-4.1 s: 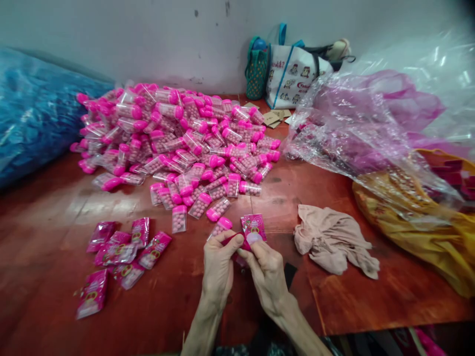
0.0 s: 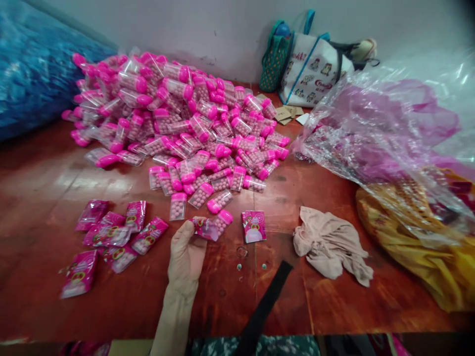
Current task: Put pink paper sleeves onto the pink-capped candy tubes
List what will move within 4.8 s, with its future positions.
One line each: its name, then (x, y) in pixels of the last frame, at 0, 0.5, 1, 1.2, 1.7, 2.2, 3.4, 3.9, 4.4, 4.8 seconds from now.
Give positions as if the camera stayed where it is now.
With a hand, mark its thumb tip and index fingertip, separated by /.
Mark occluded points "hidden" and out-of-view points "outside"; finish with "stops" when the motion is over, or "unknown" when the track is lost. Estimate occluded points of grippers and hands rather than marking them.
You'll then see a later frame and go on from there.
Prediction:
pink printed sleeve: (206, 228) (204, 227) (184, 227) (186, 227) (191, 228) (201, 232) (212, 223) (208, 219) stops
pink-capped candy tube: (220, 223) (220, 223) (221, 228) (221, 230) (229, 239) (229, 246) (233, 240) (227, 242) stops
left hand: (193, 221)/(194, 221) (191, 220)/(192, 222) (170, 223)/(167, 222) (173, 222)/(169, 223) (178, 224)/(176, 224) (196, 228)/(198, 222) (205, 225)/(208, 223) (212, 225)/(214, 221) stops

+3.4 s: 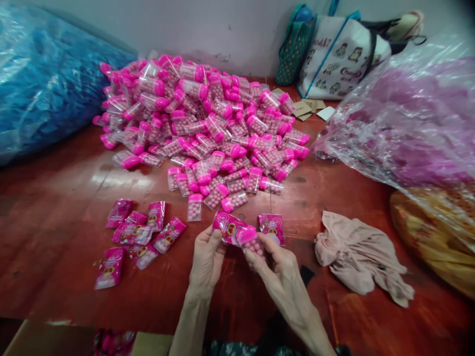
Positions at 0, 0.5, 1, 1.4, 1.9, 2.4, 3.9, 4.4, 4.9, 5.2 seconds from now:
pink printed sleeve: (229, 227) (225, 223) (222, 223) (222, 223) (223, 223) (227, 219) (232, 223) (245, 210) (263, 221) (264, 219)
left hand: (222, 229)/(225, 226) (229, 229)/(231, 224) (227, 229)/(229, 223) (228, 231)/(229, 224) (236, 234)/(233, 225) (233, 233)/(239, 229) (245, 240)/(252, 234) (250, 240)/(255, 229) (258, 246)/(263, 243) (260, 246)/(260, 245)
right hand: (253, 253)/(251, 236) (247, 256)/(241, 239) (246, 255)/(238, 237) (245, 254)/(237, 235) (246, 251)/(240, 234) (245, 250)/(237, 240) (245, 254)/(239, 238) (250, 247)/(250, 232) (269, 235)/(261, 233) (270, 234)/(260, 242)

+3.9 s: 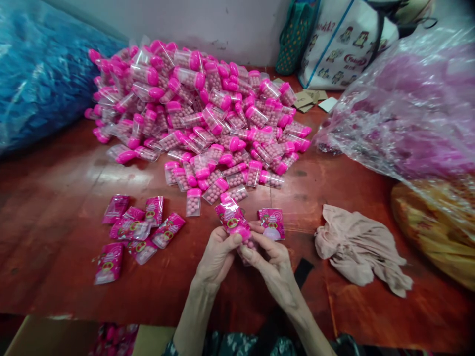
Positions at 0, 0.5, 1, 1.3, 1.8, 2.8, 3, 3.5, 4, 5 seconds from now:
pink printed sleeve: (232, 218) (244, 205) (263, 216) (264, 214) (245, 203) (262, 211) (261, 213) (260, 212) (260, 213) (244, 208)
pink-capped candy tube: (245, 245) (249, 232) (256, 245) (253, 240) (240, 234) (251, 238) (251, 241) (249, 237) (246, 236) (253, 240)
left hand: (245, 234)/(251, 228) (250, 235)/(255, 223) (258, 241)/(263, 238) (260, 241)/(260, 239) (244, 227)/(247, 235) (259, 235)/(258, 236) (259, 236)/(257, 240) (256, 234)/(255, 227) (254, 235)/(253, 230) (246, 227)/(250, 221)
right hand: (244, 248)/(239, 233) (250, 242)/(249, 226) (269, 229)/(261, 227) (271, 228)/(260, 236) (268, 233)/(257, 232) (271, 224)/(266, 231) (272, 224)/(269, 235) (270, 225)/(264, 233) (261, 228)/(257, 240) (253, 245)/(249, 240)

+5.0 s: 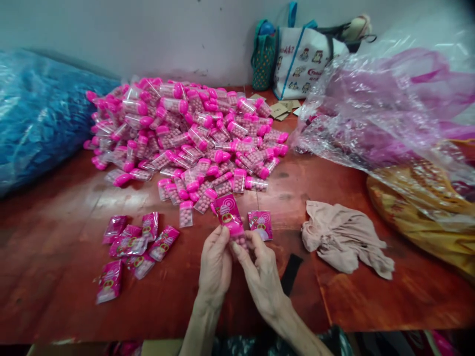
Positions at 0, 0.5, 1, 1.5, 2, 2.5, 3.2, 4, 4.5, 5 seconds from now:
pink printed sleeve: (228, 213) (230, 217) (230, 215) (224, 229) (223, 222) (230, 217) (217, 209) (244, 223) (236, 229) (237, 229)
pink-capped candy tube: (238, 240) (242, 246) (244, 242) (245, 257) (240, 250) (242, 247) (248, 246) (267, 248) (264, 250) (258, 254)
left hand: (230, 229)/(234, 223) (231, 232)/(238, 229) (238, 225)/(247, 227) (238, 239)/(247, 237) (226, 227)/(240, 227) (236, 230)/(249, 229) (218, 218)/(233, 214) (238, 220)/(248, 218) (232, 219)/(233, 222) (236, 220)/(236, 220)
right hand: (238, 245)/(235, 241) (241, 253)/(233, 239) (247, 248)/(237, 244) (242, 259)/(233, 256) (237, 251)/(230, 250) (239, 251)/(231, 248) (237, 257)/(242, 246) (261, 236)/(261, 237) (255, 239)/(258, 247) (254, 242)/(251, 243)

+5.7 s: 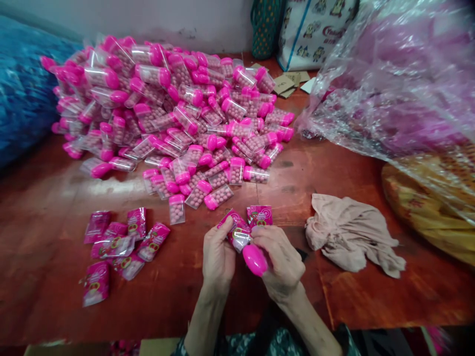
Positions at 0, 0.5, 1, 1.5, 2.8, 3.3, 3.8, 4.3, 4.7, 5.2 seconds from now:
pink printed sleeve: (235, 230) (230, 230) (230, 229) (222, 226) (232, 218) (235, 218) (239, 218) (239, 221) (232, 213) (231, 215)
pink-capped candy tube: (255, 261) (255, 253) (258, 253) (249, 245) (250, 241) (251, 242) (255, 243) (255, 248) (252, 238) (251, 238)
left hand: (233, 219)/(232, 220) (227, 217)/(227, 216) (228, 217)/(228, 217) (219, 215)/(219, 218) (243, 224)/(239, 226) (245, 225)/(245, 221) (252, 232)/(256, 223) (252, 233)/(258, 225) (246, 227)/(247, 228) (247, 230)/(254, 227)
right hand: (256, 248)/(251, 245) (251, 241)/(248, 243) (253, 240)/(251, 243) (246, 242)/(243, 246) (244, 238)/(245, 248) (243, 241)/(244, 240) (244, 244)/(246, 246) (244, 247)/(247, 258) (251, 236)/(246, 237) (247, 242)/(244, 253)

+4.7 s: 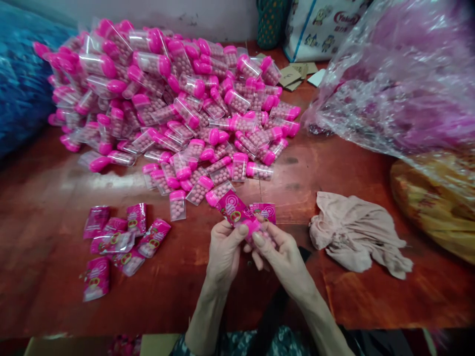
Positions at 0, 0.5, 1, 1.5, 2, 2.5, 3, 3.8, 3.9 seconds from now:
pink printed sleeve: (235, 211) (233, 212) (237, 216) (248, 220) (262, 216) (277, 223) (286, 225) (294, 232) (296, 232)
pink-capped candy tube: (255, 236) (254, 237) (255, 245) (261, 253) (264, 254) (266, 259) (263, 255) (266, 256) (268, 254)
left hand: (249, 225)/(250, 226) (251, 229)/(258, 225) (249, 234)/(259, 227) (262, 247)/(271, 236) (267, 250)/(273, 235) (276, 255)/(265, 240) (279, 262)/(262, 231) (283, 266)/(265, 218) (284, 267)/(268, 218)
right hand: (255, 235)/(249, 235) (250, 241)/(247, 252) (249, 245)/(246, 257) (259, 261)/(251, 268) (276, 258)/(261, 252) (276, 247)/(267, 242) (281, 248)/(270, 233) (279, 244)/(272, 234) (281, 239)/(275, 232)

